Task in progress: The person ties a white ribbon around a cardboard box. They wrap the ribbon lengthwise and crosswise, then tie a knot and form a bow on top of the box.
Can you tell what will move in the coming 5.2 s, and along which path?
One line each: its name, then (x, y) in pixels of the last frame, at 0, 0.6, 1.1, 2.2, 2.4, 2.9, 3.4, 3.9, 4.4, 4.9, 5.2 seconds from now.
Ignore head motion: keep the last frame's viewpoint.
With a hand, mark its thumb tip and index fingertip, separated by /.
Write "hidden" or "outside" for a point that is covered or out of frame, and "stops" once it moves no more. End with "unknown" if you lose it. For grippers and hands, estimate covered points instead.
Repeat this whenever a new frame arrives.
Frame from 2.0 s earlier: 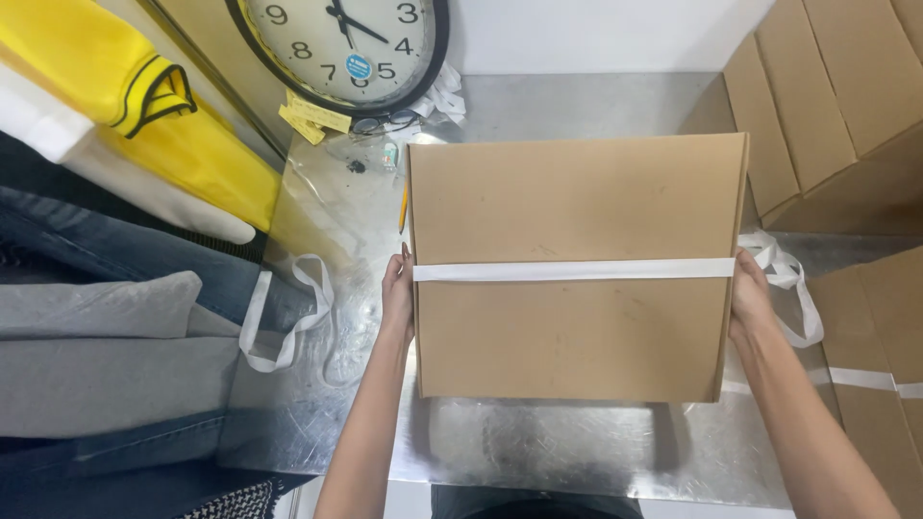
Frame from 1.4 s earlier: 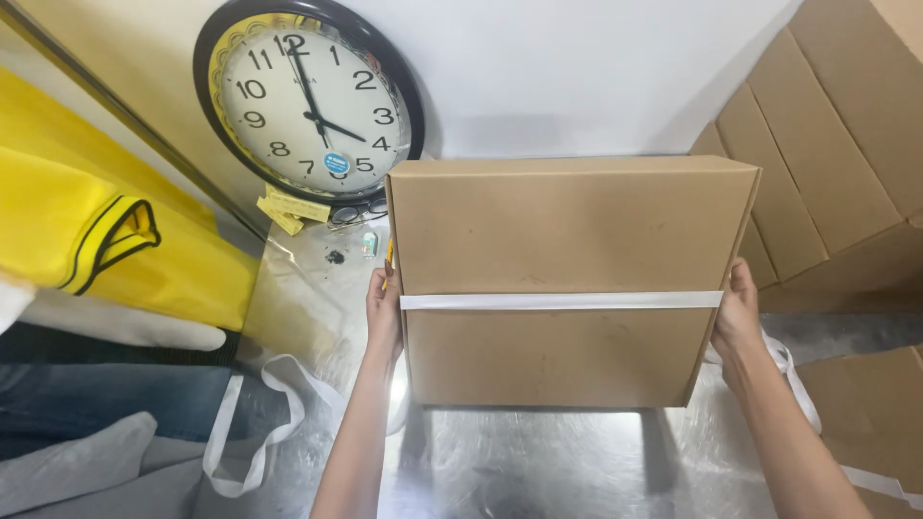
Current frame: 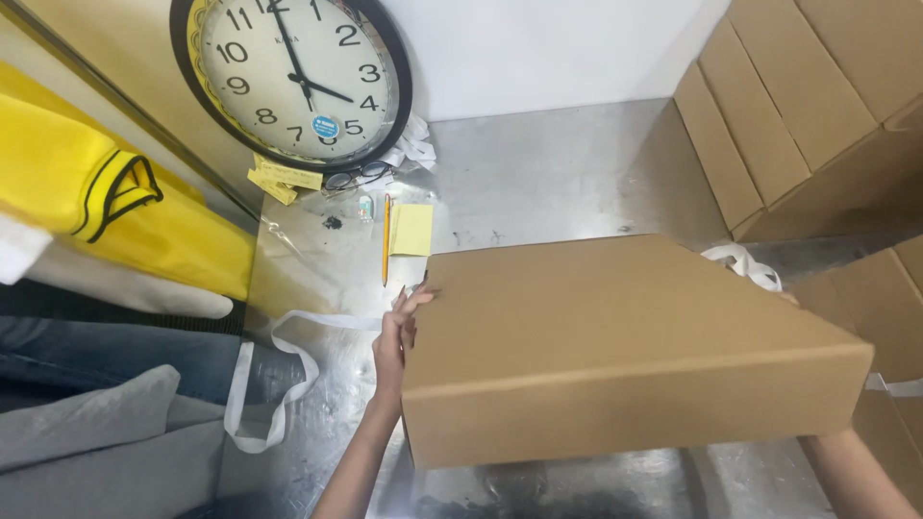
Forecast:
brown cardboard box: (620, 353) (599, 382) (584, 373) stops
white ribbon: (332, 321) (350, 322) (350, 322) (369, 328) (373, 339) (380, 344) (387, 333) (461, 316) (484, 313) (498, 312) (494, 291)
left hand: (418, 320)/(414, 329) (424, 395)/(430, 405) (424, 388)/(418, 401) (390, 407)/(402, 368) (400, 398)/(386, 433) (394, 380)/(409, 390) (404, 342)/(415, 342) (513, 333)/(513, 354) (541, 341)/(542, 351) (550, 337)/(555, 339) (545, 332)/(553, 327)
right hand: (747, 323)/(747, 317) (748, 367)/(736, 368) (747, 368)/(732, 363) (783, 343)/(792, 331) (730, 337)/(732, 386) (737, 325)/(735, 355) (766, 292)/(753, 298) (683, 279)/(669, 292) (585, 301)/(576, 306) (537, 289)/(540, 310) (556, 268)/(559, 282)

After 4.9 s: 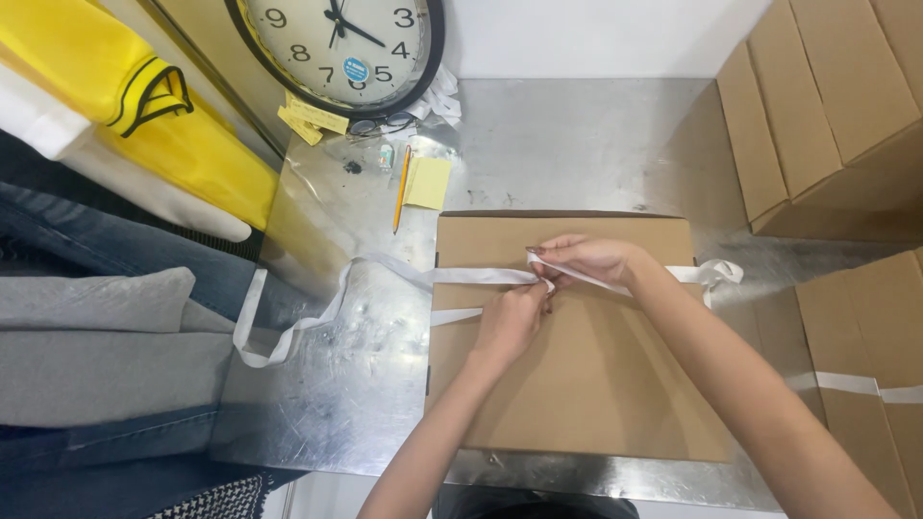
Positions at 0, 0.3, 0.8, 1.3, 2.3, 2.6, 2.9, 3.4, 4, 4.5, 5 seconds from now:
white ribbon: (498, 275) (496, 255) (492, 251) (544, 262) (537, 271) (512, 271) (514, 274) (519, 272) (544, 285) (557, 288) (555, 289)
left hand: (539, 301)/(544, 303) (535, 295)/(544, 292) (525, 258)/(548, 276) (531, 277)/(524, 253) (545, 265)/(543, 285) (544, 264)/(543, 289) (537, 270)/(544, 283) (542, 269)/(545, 285) (538, 278)/(543, 283) (545, 278)/(549, 299) (549, 277)/(553, 292)
right hand: (532, 250)/(531, 272) (553, 232)/(554, 246) (607, 212)/(600, 226) (590, 190)/(578, 215) (318, 246)/(338, 268) (190, 303)/(195, 287) (287, 298)/(295, 287) (563, 239)/(592, 209) (666, 217)/(651, 214) outside/(880, 191) (811, 242)/(844, 223)

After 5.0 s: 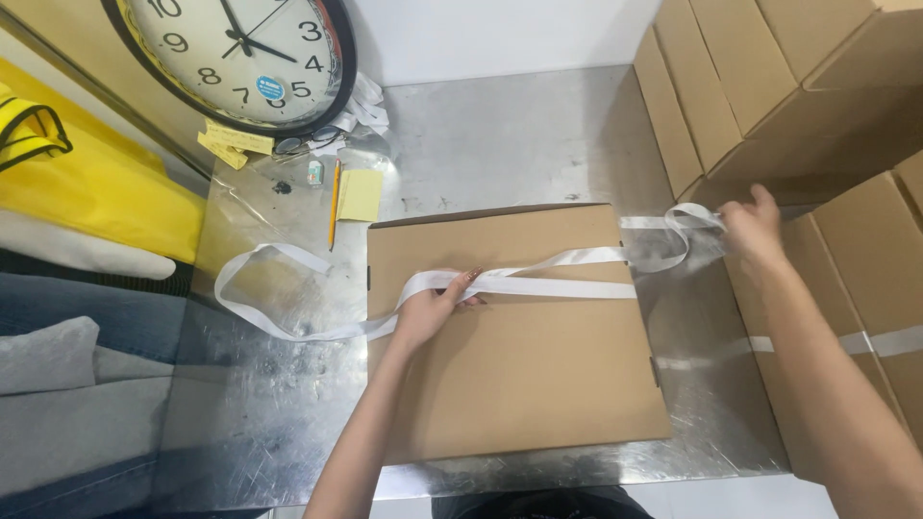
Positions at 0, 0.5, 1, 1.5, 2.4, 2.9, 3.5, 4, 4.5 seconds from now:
brown cardboard box: (511, 333) (511, 333) (511, 333) (511, 333) (511, 333) (511, 333) (504, 345) (501, 349) (497, 330)
white ribbon: (493, 283) (486, 288) (488, 290) (491, 288) (481, 283) (479, 295) (498, 308) (501, 317) (504, 295)
left hand: (473, 272)/(481, 286) (477, 283)/(484, 290) (477, 283)/(482, 295) (464, 279)/(482, 287) (464, 273)/(475, 293) (440, 271)/(450, 293) (464, 247)/(461, 250) (474, 246)/(469, 260) (451, 242)/(448, 263)
right hand: (727, 209)/(757, 187) (485, 235)/(477, 270) (513, 278)/(520, 275) (641, 257)/(650, 264) (510, 267)/(509, 273) (526, 292)/(541, 299) (560, 387)/(566, 409) (533, 406)/(536, 429) (570, 355)/(567, 373)

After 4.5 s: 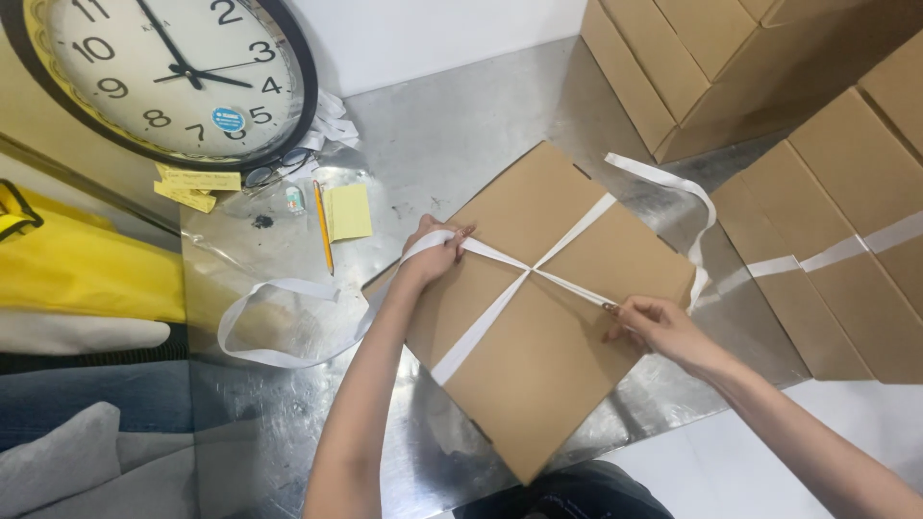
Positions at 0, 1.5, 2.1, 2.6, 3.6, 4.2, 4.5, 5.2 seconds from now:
brown cardboard box: (531, 306) (539, 294) stops
left hand: (464, 231)/(465, 253) (420, 258)/(415, 272) (420, 269)/(423, 266) (425, 269)/(428, 269) (429, 264)/(424, 258) (420, 256)/(421, 255) (415, 258)/(416, 248) (418, 260)/(421, 269)
right hand: (611, 310)/(612, 328) (657, 262)/(670, 278) (656, 272)/(657, 281) (662, 274)/(658, 282) (659, 273)/(647, 282) (657, 262)/(652, 271) (654, 269)/(647, 275) (649, 262)/(641, 266)

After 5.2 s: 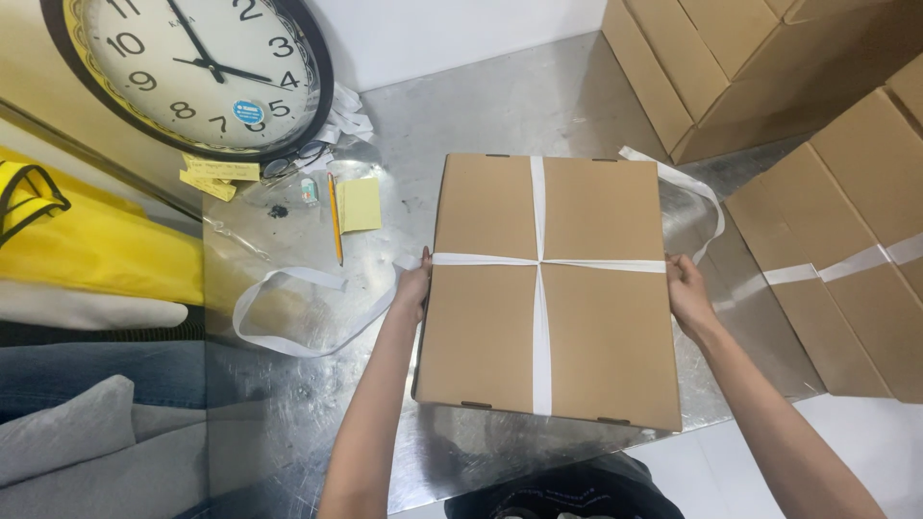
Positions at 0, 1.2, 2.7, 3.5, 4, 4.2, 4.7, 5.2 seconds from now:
brown cardboard box: (548, 287) (530, 132) (609, 206) (546, 256) (545, 271) stops
white ribbon: (539, 261) (522, 164) (596, 169) (536, 254) (539, 268) stops
left hand: (430, 250)/(433, 259) (373, 158)/(392, 164) (384, 169)/(407, 187) (427, 260)/(441, 261) (421, 281)/(430, 276) (412, 277)/(420, 275) (319, 267)/(328, 263) (389, 298)/(405, 342)
right hand: (664, 260)/(657, 265) (665, 97)/(659, 108) (701, 188)/(706, 175) (667, 257)/(673, 250) (664, 256)/(663, 261) (681, 258)/(685, 257) (724, 181)/(727, 173) (656, 217)/(668, 266)

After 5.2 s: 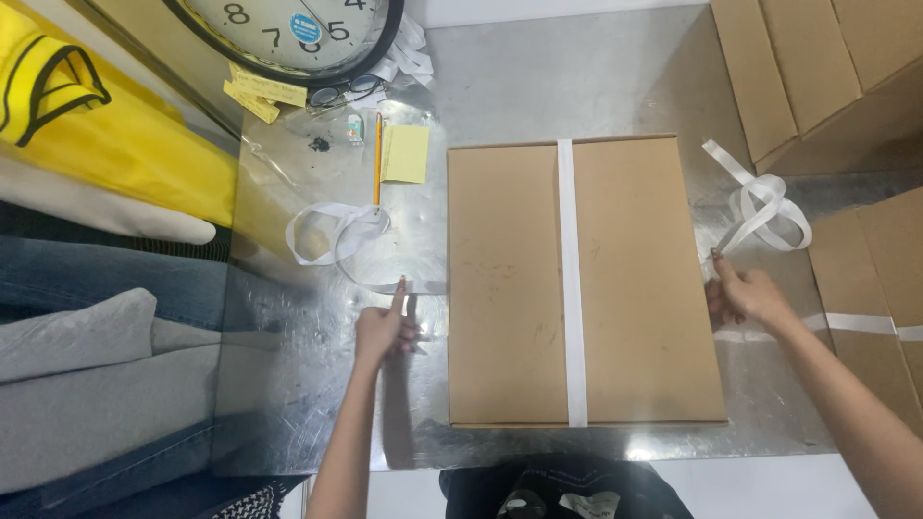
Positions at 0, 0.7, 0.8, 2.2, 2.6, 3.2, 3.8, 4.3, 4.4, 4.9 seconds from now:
white ribbon: (571, 283) (569, 282) (571, 283) (574, 239) (583, 234) (576, 217) (572, 231) (571, 240) (579, 242) (580, 241)
left hand: (406, 280)/(414, 327) (384, 262)/(397, 257) (373, 256)/(390, 247) (573, 257)/(574, 259) (566, 249)/(578, 242) (560, 225)/(572, 231) (555, 253)/(576, 246) (570, 252)/(566, 227) (570, 248)/(566, 227) (578, 234)/(579, 231)
right hand: (713, 249)/(710, 304) (729, 246)/(706, 241) (731, 235)/(718, 234) (583, 199)/(571, 213) (634, 163)/(625, 175) (741, 133)/(732, 138) (577, 158)/(571, 169) (411, 231)/(415, 237) (409, 250)/(408, 253) (625, 277)/(667, 204)

